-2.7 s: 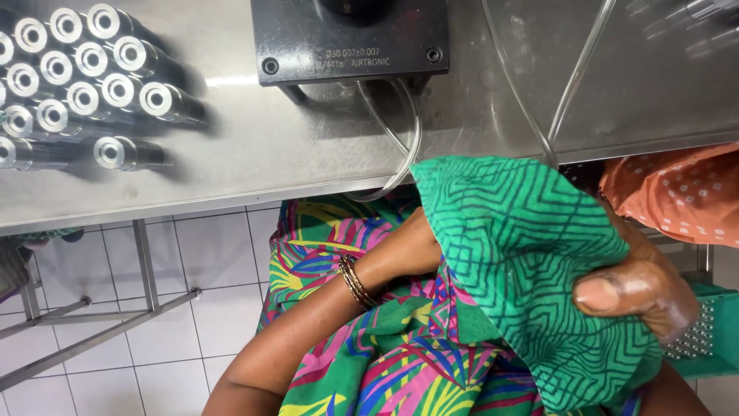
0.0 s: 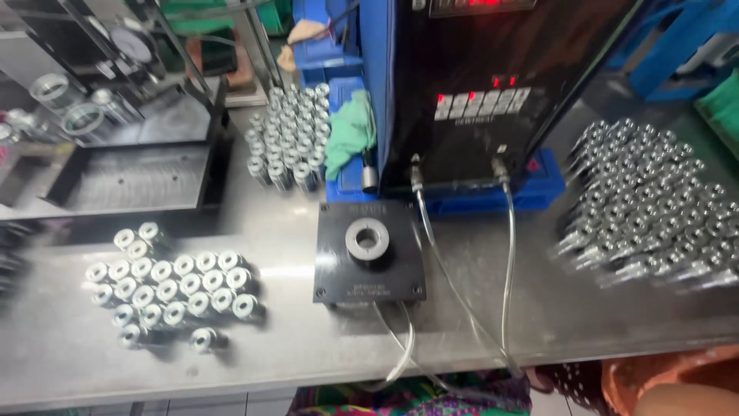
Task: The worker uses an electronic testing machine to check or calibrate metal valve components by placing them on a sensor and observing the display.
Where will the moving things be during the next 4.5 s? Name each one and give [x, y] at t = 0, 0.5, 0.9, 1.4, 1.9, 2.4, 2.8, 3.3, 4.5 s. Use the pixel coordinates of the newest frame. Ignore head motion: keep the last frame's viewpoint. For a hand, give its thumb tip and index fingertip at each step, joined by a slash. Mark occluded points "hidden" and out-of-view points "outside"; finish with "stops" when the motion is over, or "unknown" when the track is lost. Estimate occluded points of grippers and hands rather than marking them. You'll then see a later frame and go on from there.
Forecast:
steel cylindrical valve part: hidden hidden hidden [528, 229] [501, 250] [320, 233] [299, 236] [327, 236] [333, 233]
large bunch of steel valve parts: [171, 289] [171, 289] [171, 289] [171, 289] [171, 289] [146, 299] [134, 312] [147, 303] [147, 303]

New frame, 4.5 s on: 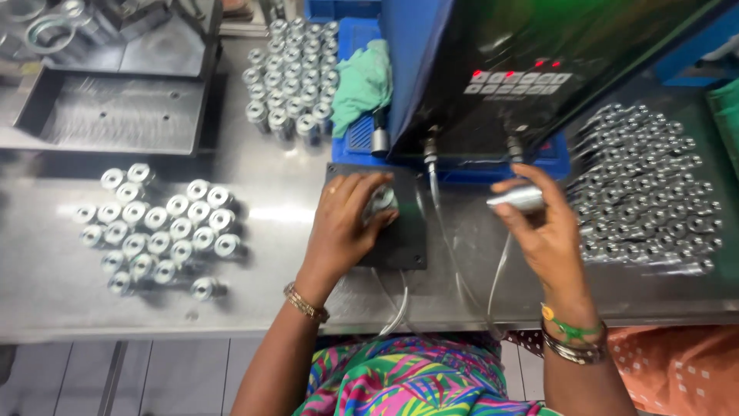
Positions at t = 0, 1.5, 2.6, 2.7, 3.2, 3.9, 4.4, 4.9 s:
steel cylindrical valve part: [381, 201] [234, 227] [234, 227] [234, 227] hidden hidden hidden hidden
steel cylindrical valve part: [520, 199] [360, 198] [375, 192] [373, 192] [255, 217] [183, 229] stops
steel cylindrical valve part: hidden hidden [567, 228] [566, 214] [372, 197] stops
large bunch of steel valve parts: [156, 231] [156, 231] [156, 231] [156, 231] [156, 231] [136, 233] [116, 226] [82, 230]
left hand: [394, 211]/[386, 175] [393, 199]/[367, 172] [396, 199]/[372, 185] [395, 197]/[372, 185] [297, 210]/[270, 213] [226, 259]/[147, 240] [199, 232]/[130, 225] [196, 218]/[141, 207]
right hand: [499, 202]/[517, 166] [466, 177]/[468, 168] [540, 222]/[553, 214] [539, 208]/[552, 199] [348, 207]/[353, 186] [353, 218]/[350, 183] [547, 238]/[567, 227] [553, 244]/[575, 241]

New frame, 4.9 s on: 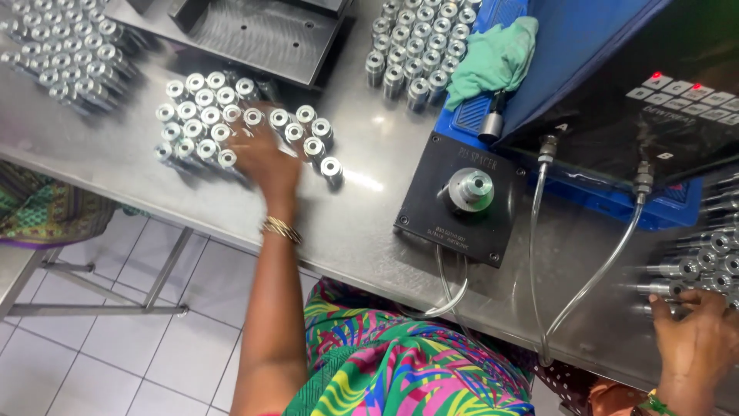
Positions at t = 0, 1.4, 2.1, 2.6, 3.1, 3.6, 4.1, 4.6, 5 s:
steel cylindrical valve part: [475, 187] [529, 204] [533, 183] [349, 153] [310, 151] stops
steel cylindrical valve part: [672, 307] outside [660, 215] [565, 183] [556, 181] [560, 189] [561, 188] [552, 187] [468, 126]
steel cylindrical valve part: hidden hidden hidden hidden hidden [685, 301] [669, 294] [712, 272] [518, 188]
large bunch of steel valve parts: [231, 121] [295, 108] stops
left hand: [310, 146]/[271, 119] [526, 218]/[554, 197] [543, 194]/[515, 172] [368, 149]/[344, 146] [429, 130]/[419, 118] [531, 200]/[534, 177] [536, 204]/[532, 180] [536, 199]/[516, 174] [470, 130]/[441, 120]
right hand: [657, 306]/[687, 313] [711, 300]/[718, 287] [596, 208]/[601, 195] [509, 183]/[521, 154] [499, 204]/[515, 159] [662, 298]/[702, 286] [642, 288]/[674, 280] [689, 262]/[711, 250] [494, 197]/[503, 175]

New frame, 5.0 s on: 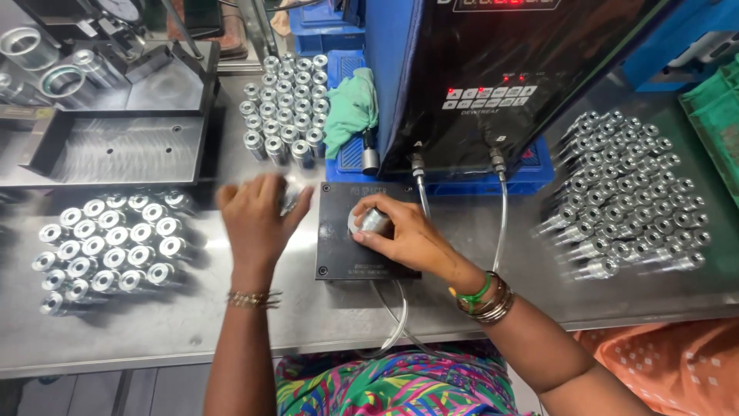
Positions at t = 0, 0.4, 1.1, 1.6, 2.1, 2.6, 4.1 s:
steel cylindrical valve part: [289, 196] [184, 260] [173, 268] stops
steel cylindrical valve part: [372, 221] [362, 218] hidden hidden hidden [316, 201] [191, 264]
steel cylindrical valve part: hidden hidden hidden hidden [546, 228] [542, 231] [368, 216]
left hand: [313, 190]/[285, 191] [210, 254]/[189, 252] [390, 215]/[370, 207] [388, 233]/[381, 216] [387, 229]/[375, 215] [339, 190]/[311, 199] [388, 209]/[359, 203]
right hand: [356, 237]/[356, 215] [352, 225]/[346, 204] [535, 212]/[550, 200] [535, 222]/[557, 204] [530, 223]/[544, 217] [525, 225]/[538, 219] [540, 204]/[555, 198]

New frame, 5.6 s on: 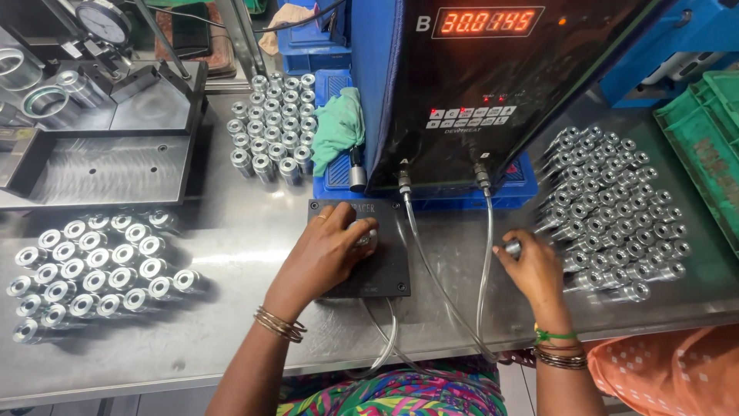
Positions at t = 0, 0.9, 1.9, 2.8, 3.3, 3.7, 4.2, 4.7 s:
steel cylindrical valve part: [366, 239] [254, 200] [258, 168] stops
steel cylindrical valve part: [512, 247] [503, 247] [351, 229] [353, 242] stops
small bunch of steel valve parts: hidden hidden [583, 263] [583, 263] [605, 278] [593, 280] [551, 282] [466, 264]
left hand: [369, 248]/[369, 223] [275, 194]/[245, 193] [306, 213]/[305, 202] [309, 221]/[308, 206] [331, 221]/[327, 208] [337, 221]/[334, 208] stops
right hand: [497, 248]/[511, 238] [484, 250]/[498, 238] [334, 247]/[332, 211] [657, 252]/[663, 250] [685, 273]/[665, 262] [654, 266]/[635, 252] [594, 256]/[578, 244] [491, 236]/[485, 223]

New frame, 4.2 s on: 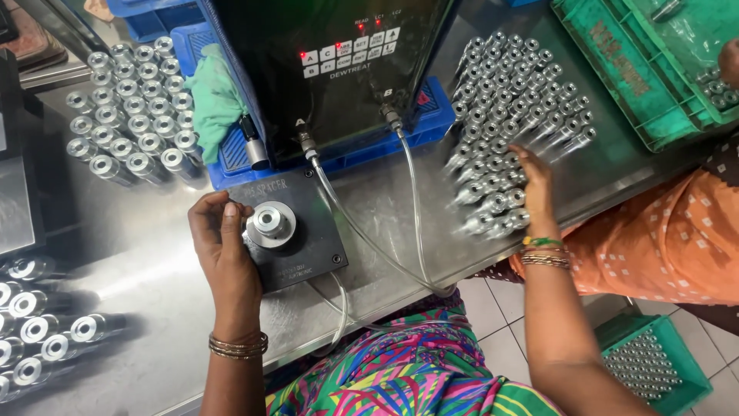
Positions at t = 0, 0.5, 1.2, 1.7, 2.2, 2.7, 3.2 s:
steel cylindrical valve part: [269, 221] [269, 221] [269, 221] [273, 219] [272, 207] [139, 239] hidden
steel cylindrical valve part: hidden hidden [420, 220] [446, 205] [447, 167] [252, 221] [232, 228]
small bunch of steel valve parts: [491, 193] [406, 201] [392, 183] [382, 176] stops
left hand: [233, 208]/[226, 194] [231, 208]/[223, 195] [241, 210]/[232, 199] [277, 236]/[276, 214] [285, 217]/[258, 198] [162, 232]/[125, 246] [123, 264]/[96, 262]
right hand: [527, 153]/[511, 145] [423, 163]/[415, 151] [394, 234]/[436, 190] [433, 213]/[446, 188] [439, 173]/[444, 142] [250, 240]/[228, 198] [241, 246]/[200, 214]

